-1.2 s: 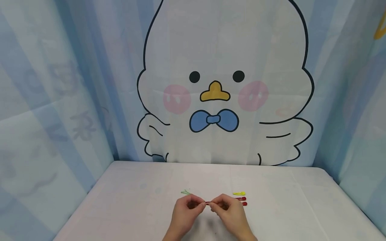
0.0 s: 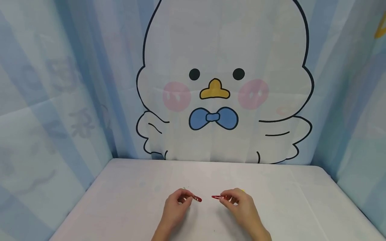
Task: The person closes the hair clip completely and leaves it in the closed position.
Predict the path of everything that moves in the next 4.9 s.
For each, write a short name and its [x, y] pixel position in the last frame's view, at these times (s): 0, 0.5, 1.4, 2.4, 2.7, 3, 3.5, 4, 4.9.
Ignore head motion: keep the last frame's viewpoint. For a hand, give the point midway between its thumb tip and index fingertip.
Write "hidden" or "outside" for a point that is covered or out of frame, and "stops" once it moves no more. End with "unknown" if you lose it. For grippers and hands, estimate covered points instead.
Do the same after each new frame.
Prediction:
red snap hair clip: [218, 197] [226, 197] [239, 202] [240, 208] [240, 209] [240, 209] [243, 208] stops
left hand: [193, 196] [187, 195] [180, 188] [182, 189] [181, 188] [181, 186] [182, 185] stops
right hand: [221, 197] [227, 196] [241, 201] [242, 205] [243, 206] [243, 204] [246, 200] [245, 196] [239, 189]

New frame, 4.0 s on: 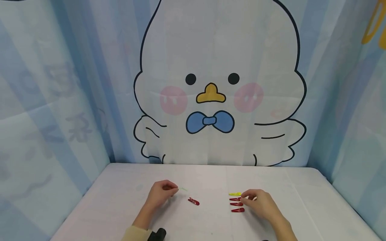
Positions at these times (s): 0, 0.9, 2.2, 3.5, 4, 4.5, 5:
green snap hair clip: [182, 189] [184, 189] [192, 193] [203, 196] [203, 198] [203, 199] [203, 201]
left hand: [179, 187] [181, 187] [188, 191] [199, 193] [200, 196] stops
right hand: [242, 198] [235, 191] [220, 190] [206, 194] [208, 194] [208, 196] [208, 198]

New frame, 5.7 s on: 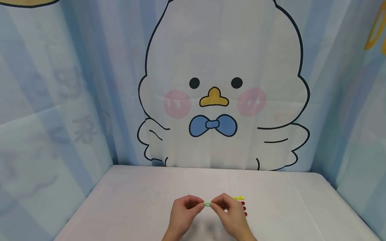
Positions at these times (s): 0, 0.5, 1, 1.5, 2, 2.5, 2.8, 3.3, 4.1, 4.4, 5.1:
green snap hair clip: [207, 204] [208, 203] [208, 203] [209, 202] [208, 203] [209, 202] [210, 202] [214, 201] [217, 200] [219, 200] [230, 202]
left hand: [205, 200] [205, 201] [205, 201] [204, 198] [203, 197] [204, 198] [205, 198] [197, 196] [192, 197] stops
right hand: [212, 202] [213, 202] [213, 201] [211, 200] [210, 202] [210, 202] [213, 202] [217, 201] [221, 199] [223, 200] [233, 202]

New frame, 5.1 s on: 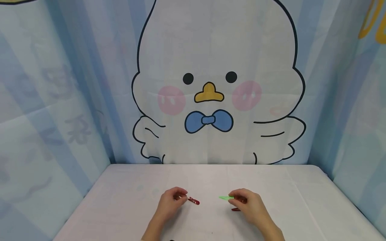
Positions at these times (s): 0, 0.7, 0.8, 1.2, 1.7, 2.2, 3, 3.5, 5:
green snap hair clip: [226, 197] [233, 200] [234, 202] [237, 206] [239, 213] [238, 214] stops
red snap hair clip: [194, 201] [194, 201] [194, 201] [194, 201] [194, 201] [194, 200] [193, 196] [193, 189] [200, 188]
left hand: [188, 194] [189, 193] [189, 194] [191, 197] [192, 197] [192, 198] [192, 194] [191, 187] [196, 185]
right hand: [230, 197] [237, 201] [238, 201] [240, 206] [242, 211] [240, 212] [241, 212] [240, 199] [215, 186]

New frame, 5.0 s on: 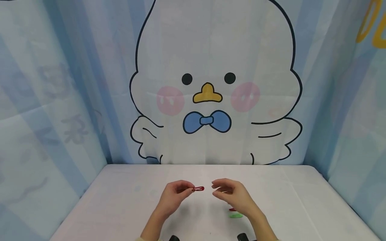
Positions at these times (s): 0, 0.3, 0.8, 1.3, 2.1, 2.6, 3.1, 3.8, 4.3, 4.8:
red snap hair clip: [198, 189] [199, 191] [202, 198] [203, 200] [202, 200] [203, 201] [203, 199] [205, 198] [214, 191] [222, 185]
left hand: [195, 186] [196, 188] [199, 195] [200, 196] [199, 197] [200, 198] [199, 196] [200, 196] [196, 191] [190, 189]
right hand: [214, 187] [209, 189] [206, 197] [210, 200] [207, 199] [208, 201] [206, 200] [208, 199] [218, 192] [225, 185]

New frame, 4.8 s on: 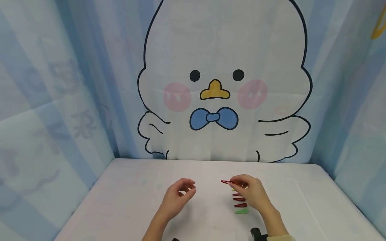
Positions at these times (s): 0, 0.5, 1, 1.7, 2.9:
red snap hair clip: [228, 182] [232, 181] [235, 180] [238, 180] [236, 184]
left hand: [197, 185] [187, 186] [181, 188] [177, 191] [175, 193]
right hand: [231, 183] [235, 181] [239, 180] [241, 180] [239, 183]

